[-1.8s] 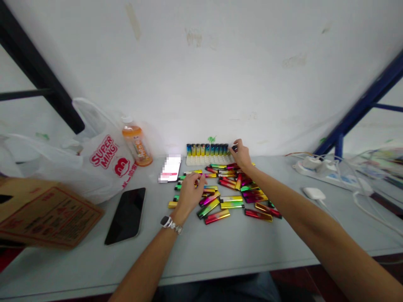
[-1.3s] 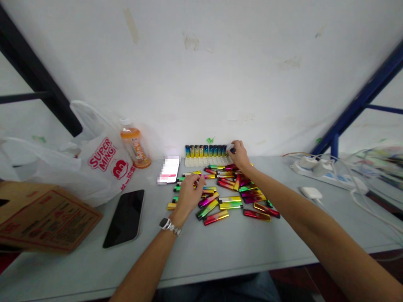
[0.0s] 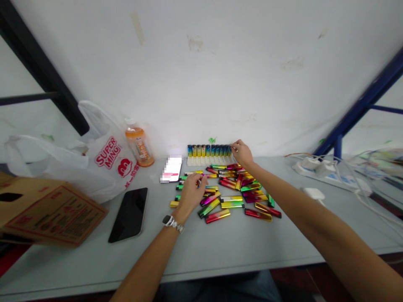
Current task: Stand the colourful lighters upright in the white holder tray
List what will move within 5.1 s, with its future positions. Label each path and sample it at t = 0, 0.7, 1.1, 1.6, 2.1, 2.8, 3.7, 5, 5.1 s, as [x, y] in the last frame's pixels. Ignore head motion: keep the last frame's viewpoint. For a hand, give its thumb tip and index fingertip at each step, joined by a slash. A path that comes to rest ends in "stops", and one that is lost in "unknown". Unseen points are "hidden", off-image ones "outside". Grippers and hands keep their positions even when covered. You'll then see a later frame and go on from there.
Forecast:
purple and yellow lighter: hidden hidden [206, 175] [221, 166] [227, 175] [224, 177] [216, 170] [188, 154] [189, 154]
left hand: [206, 176]/[207, 185] [194, 172]/[198, 178] [185, 169]/[196, 174] [182, 167]/[196, 174] [195, 169]/[203, 179] [203, 172]/[207, 182] [201, 174]/[203, 183] [180, 173]/[181, 174] [180, 172]/[182, 174]
right hand: [232, 148]/[229, 147] [218, 166]/[217, 166] [207, 180]/[206, 176] [216, 162]/[217, 166] [220, 168]/[224, 183] [215, 173]/[219, 186] [209, 170]/[210, 169] [189, 152]/[188, 150] [189, 154]/[188, 148]

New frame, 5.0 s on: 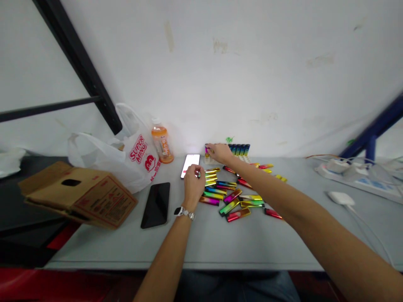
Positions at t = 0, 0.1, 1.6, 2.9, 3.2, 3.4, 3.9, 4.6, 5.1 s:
green and yellow lighter: [212, 170] [212, 170] [234, 171] [244, 180] [244, 178] [243, 180] [233, 165] [221, 149] [212, 151]
left hand: [202, 169]/[203, 171] [202, 168]/[204, 171] [206, 165]/[216, 169] [214, 168]/[222, 178] [213, 167]/[222, 179] [214, 168]/[222, 179] [213, 168]/[222, 179] [211, 167]/[219, 178] [206, 166]/[214, 176]
right hand: [209, 150]/[208, 148] [209, 152]/[207, 146] [234, 166]/[233, 172] [244, 172]/[242, 185] [251, 168]/[242, 187] [248, 171]/[244, 187] unknown

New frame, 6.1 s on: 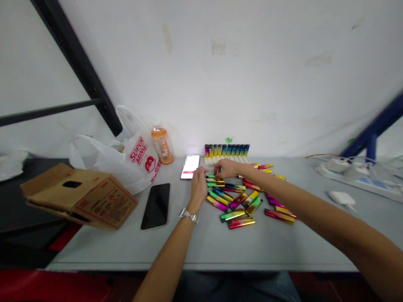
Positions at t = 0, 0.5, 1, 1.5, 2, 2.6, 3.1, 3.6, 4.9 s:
green and yellow lighter: [215, 176] [223, 161] [240, 174] [239, 176] [239, 175] [239, 176] [235, 167] [221, 149] [216, 151]
left hand: [201, 166]/[208, 173] [203, 168]/[210, 172] [209, 167]/[214, 174] [209, 168]/[214, 175] [209, 168]/[214, 175] [208, 169]/[214, 175] [209, 169]/[215, 177] [208, 168]/[215, 177] [188, 165]/[208, 168]
right hand: [219, 176]/[215, 175] [221, 158]/[222, 161] [242, 161]/[240, 175] [236, 173]/[237, 182] [234, 171]/[236, 183] [235, 174]/[237, 183] [231, 167]/[231, 167] [220, 150]/[219, 147] [217, 182]/[215, 177]

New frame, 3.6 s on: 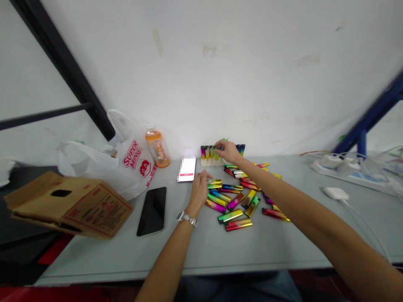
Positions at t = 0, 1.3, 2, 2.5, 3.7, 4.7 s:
green and yellow lighter: [214, 182] [213, 182] [227, 169] hidden [235, 177] [216, 152]
left hand: [204, 170]/[212, 179] [183, 168]/[204, 170] [189, 166]/[207, 169] [194, 166]/[208, 169] [194, 166]/[209, 171] [192, 166]/[206, 172]
right hand: [216, 152]/[215, 148] [214, 183]/[211, 179] [225, 159]/[223, 163] unknown

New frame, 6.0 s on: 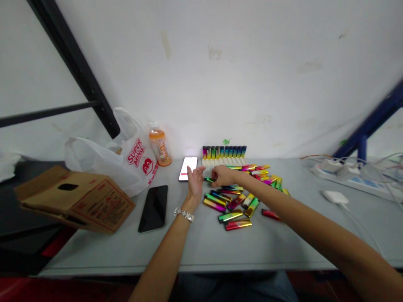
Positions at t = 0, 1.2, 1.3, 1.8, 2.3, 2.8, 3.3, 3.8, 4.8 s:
green and yellow lighter: [212, 180] [240, 175] [241, 176] [240, 175] [241, 175] [238, 173] [230, 155] [223, 152] [226, 153]
left hand: [187, 167]/[205, 167] [228, 185]/[227, 186] [227, 186]/[226, 186] [226, 186]/[225, 186] [226, 186]/[225, 186] [226, 186]/[225, 186] [226, 185]/[224, 187] [224, 188]/[224, 187] [228, 187]/[226, 183]
right hand: [214, 186]/[216, 182] [236, 168]/[238, 183] [235, 170]/[238, 182] [234, 171]/[236, 181] [235, 172]/[237, 180] [232, 171]/[232, 174] [229, 156]/[229, 153] [223, 151]/[224, 149] [233, 165]/[231, 160]

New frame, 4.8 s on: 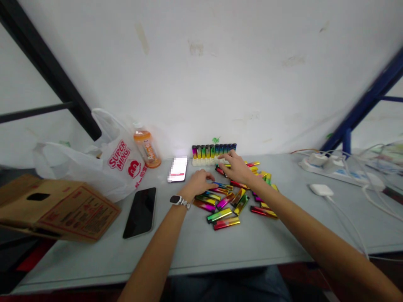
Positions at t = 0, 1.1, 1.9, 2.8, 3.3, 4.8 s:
blue and yellow lighter: [217, 184] [215, 175] [208, 181] [210, 179] [215, 180] [217, 151]
left hand: [217, 186]/[215, 183] [215, 166]/[213, 167] [209, 172]/[213, 183] [210, 168]/[214, 183] [213, 170]/[216, 184] [199, 165]/[209, 169]
right hand: [220, 164]/[218, 159] [225, 174]/[223, 178] [223, 174]/[222, 180] [220, 175]/[220, 182] [219, 177]/[219, 174] [217, 148]/[215, 147]

